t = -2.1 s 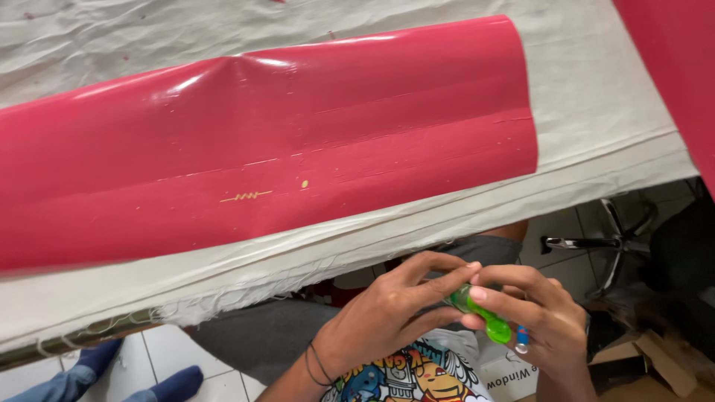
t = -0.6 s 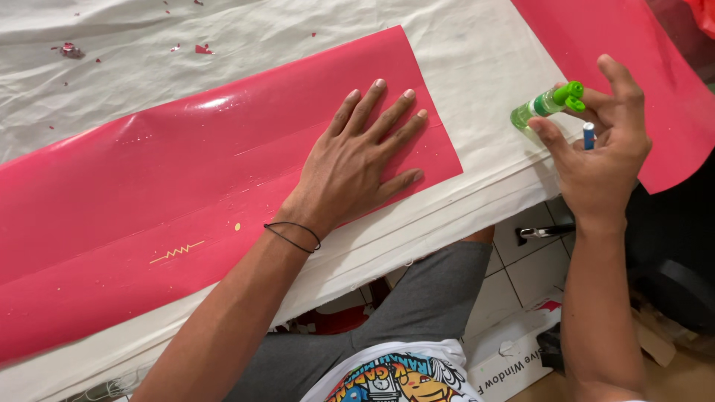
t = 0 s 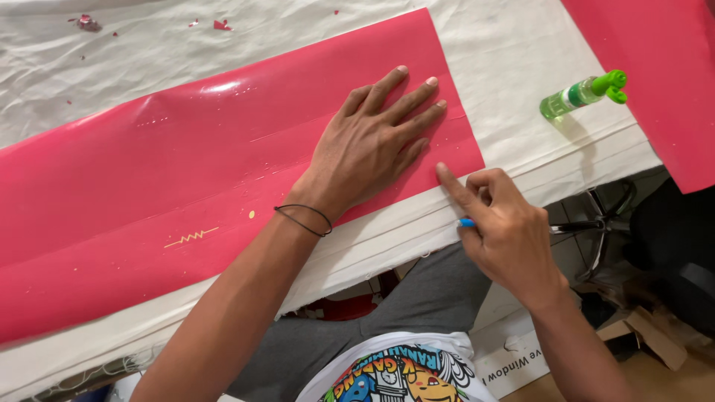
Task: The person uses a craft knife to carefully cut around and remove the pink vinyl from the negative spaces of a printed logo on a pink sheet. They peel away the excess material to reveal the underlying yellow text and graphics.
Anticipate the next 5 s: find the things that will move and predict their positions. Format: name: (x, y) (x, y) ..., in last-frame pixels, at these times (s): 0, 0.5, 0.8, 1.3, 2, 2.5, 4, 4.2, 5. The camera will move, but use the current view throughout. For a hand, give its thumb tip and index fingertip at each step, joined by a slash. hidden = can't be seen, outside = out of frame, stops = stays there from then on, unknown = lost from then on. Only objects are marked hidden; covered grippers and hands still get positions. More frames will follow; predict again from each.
blue craft knife: (469, 223) (438, 225) (460, 232) (448, 223) (484, 225) (490, 199) (423, 210) (440, 171) (482, 176)
left hand: (423, 139)/(442, 109) (422, 136)/(443, 108) (423, 135)/(440, 109) (423, 137)/(441, 111) (423, 135)/(436, 114) (422, 135)/(437, 116) (379, 152)/(422, 89) (372, 134)/(419, 88) (383, 120)/(418, 97)
right hand: (474, 220)/(440, 166) (446, 213)/(403, 176) (472, 227)/(430, 177) (458, 212)/(417, 169) (493, 225)/(455, 166) (501, 203)/(468, 137) (444, 198)/(385, 160) (459, 158)/(407, 119) (495, 177)/(456, 114)

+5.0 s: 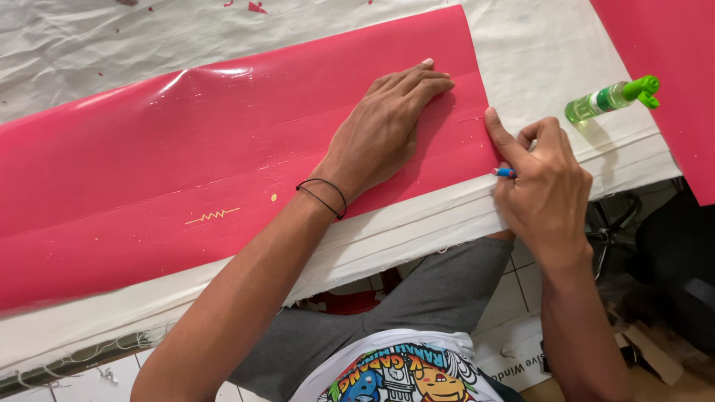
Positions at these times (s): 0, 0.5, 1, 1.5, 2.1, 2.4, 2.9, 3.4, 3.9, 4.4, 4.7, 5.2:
blue craft knife: (506, 173) (478, 181) (513, 201) (443, 217) (623, 253) (663, 225) (601, 173) (587, 143) stops
left hand: (412, 110)/(449, 88) (417, 115)/(449, 89) (414, 113)/(450, 86) (412, 126)/(451, 88) (456, 137)/(471, 96) (457, 151)/(485, 141) (477, 150)/(475, 153) (481, 158)/(479, 136) (481, 155)/(476, 137) (479, 155)/(477, 138) (481, 156)/(478, 136) (482, 158)/(485, 135)
right hand: (519, 175)/(485, 109) (498, 171)/(445, 122) (522, 198)/(492, 134) (452, 180)/(404, 159) (587, 231)/(582, 163) outside/(609, 170) (611, 145)/(567, 151) (537, 131)/(529, 133) stops

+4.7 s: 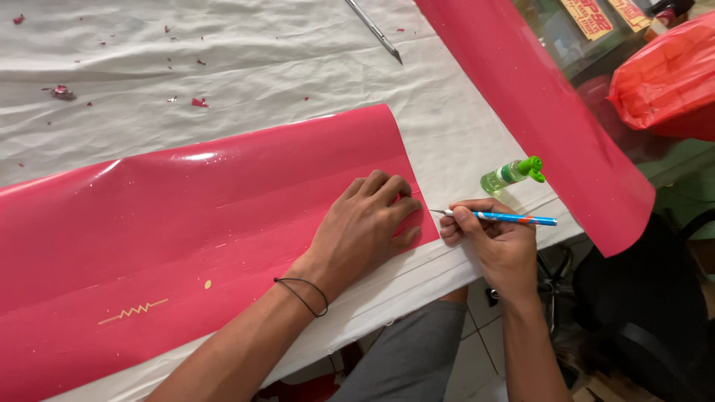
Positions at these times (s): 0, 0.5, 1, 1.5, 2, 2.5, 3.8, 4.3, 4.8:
blue craft knife: (497, 217) (501, 217) (494, 217) (495, 229) (505, 228) (500, 247) stops
strip of excess pink vinyl with white underside: hidden hidden hidden (427, 219) (428, 225) (424, 234) stops
left hand: (414, 229)/(408, 212) (415, 231)/(415, 211) (413, 228)/(410, 210) (413, 226)/(416, 210) (408, 218)/(406, 224) (403, 224)/(402, 225) (423, 214)/(414, 213) stops
right hand: (456, 208)/(450, 207) (457, 207)/(451, 208) (457, 207)/(450, 207) (450, 221)/(448, 216) (463, 217)/(456, 221) (457, 225)/(448, 225) (462, 231)/(453, 233) stops

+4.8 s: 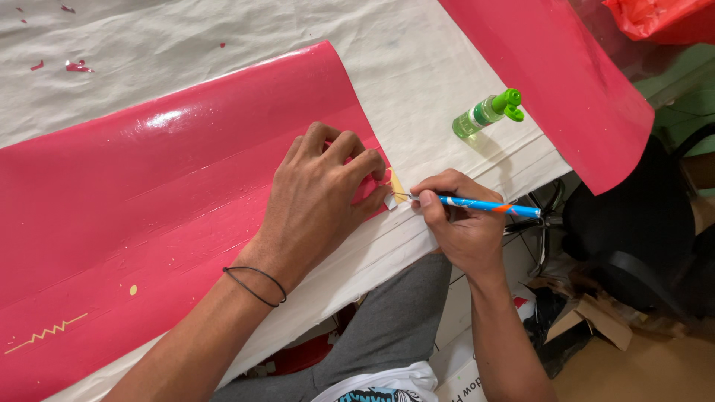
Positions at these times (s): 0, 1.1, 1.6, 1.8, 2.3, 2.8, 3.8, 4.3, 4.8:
blue craft knife: (473, 204) (477, 206) (473, 206) (479, 206) (474, 207) (471, 207) (467, 193) stops
strip of excess pink vinyl with white underside: (390, 200) (388, 201) (386, 200) (386, 201) (384, 201) (382, 201) (372, 200) stops
left hand: (385, 178)/(372, 176) (383, 179)/(372, 176) (382, 178)/(370, 176) (379, 178)/(370, 177) (379, 182)/(367, 180) (375, 181)/(367, 180) (369, 184)/(361, 182) (371, 188)/(358, 187) (374, 192)/(359, 187)
right hand: (424, 189)/(416, 192) (430, 192)/(419, 197) (425, 194)/(415, 201) (431, 194)/(419, 201) (428, 194)/(418, 200) (424, 194)/(413, 198) (418, 176)/(410, 178) stops

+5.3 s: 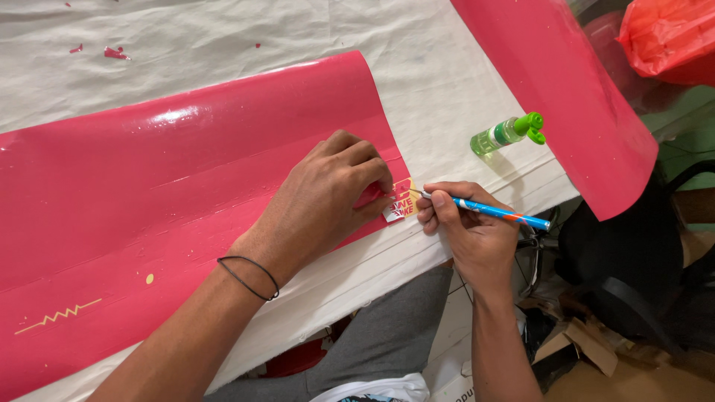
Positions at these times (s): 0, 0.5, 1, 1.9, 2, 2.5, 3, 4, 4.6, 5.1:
blue craft knife: (483, 209) (481, 209) (479, 223) (481, 227) (481, 227) (481, 233) (492, 232) (479, 231) (482, 232) (490, 228)
left hand: (391, 199)/(379, 197) (395, 198)/(381, 197) (395, 200)/(381, 196) (394, 202)/(382, 200) (393, 201)/(382, 197) (393, 203)/(379, 199) (396, 204)/(379, 197) (389, 206)/(378, 201) (381, 202)/(373, 200) (371, 200)/(367, 196)
right hand: (437, 190)/(428, 188) (434, 193)/(425, 189) (428, 207)/(421, 202) (433, 208)/(425, 208) (432, 209)/(425, 207) (430, 215)/(424, 214) (442, 210)/(436, 213) (434, 210)/(427, 210) (436, 211)/(427, 211) (444, 205)/(432, 204)

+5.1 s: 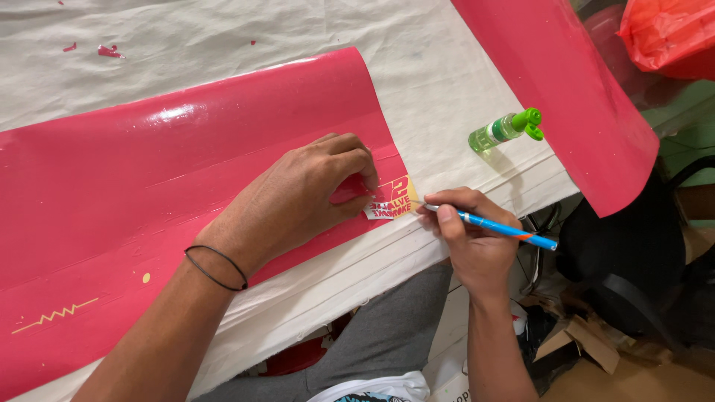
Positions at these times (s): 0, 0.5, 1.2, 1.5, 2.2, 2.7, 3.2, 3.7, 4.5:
blue craft knife: (489, 226) (471, 215) (465, 217) (468, 221) (473, 218) (469, 219) stops
strip of excess pink vinyl with white underside: (377, 209) (379, 215) (377, 217) (378, 218) (374, 215) (368, 217) (365, 216) stops
left hand: (369, 198)/(365, 194) (372, 207)/(357, 206) (365, 207)/(347, 212) (372, 208)/(343, 215) (356, 219)/(339, 221) (352, 220)/(338, 218) (342, 216)/(339, 215) (346, 222)/(343, 218) (340, 220)/(336, 217)
right hand: (442, 202)/(431, 202) (421, 197)/(411, 196) (415, 201)/(406, 198) (418, 206)/(408, 205) (424, 201)/(415, 202) (422, 206)/(409, 210) (420, 206)/(409, 212) (419, 206)/(409, 212) (415, 210)/(407, 217)

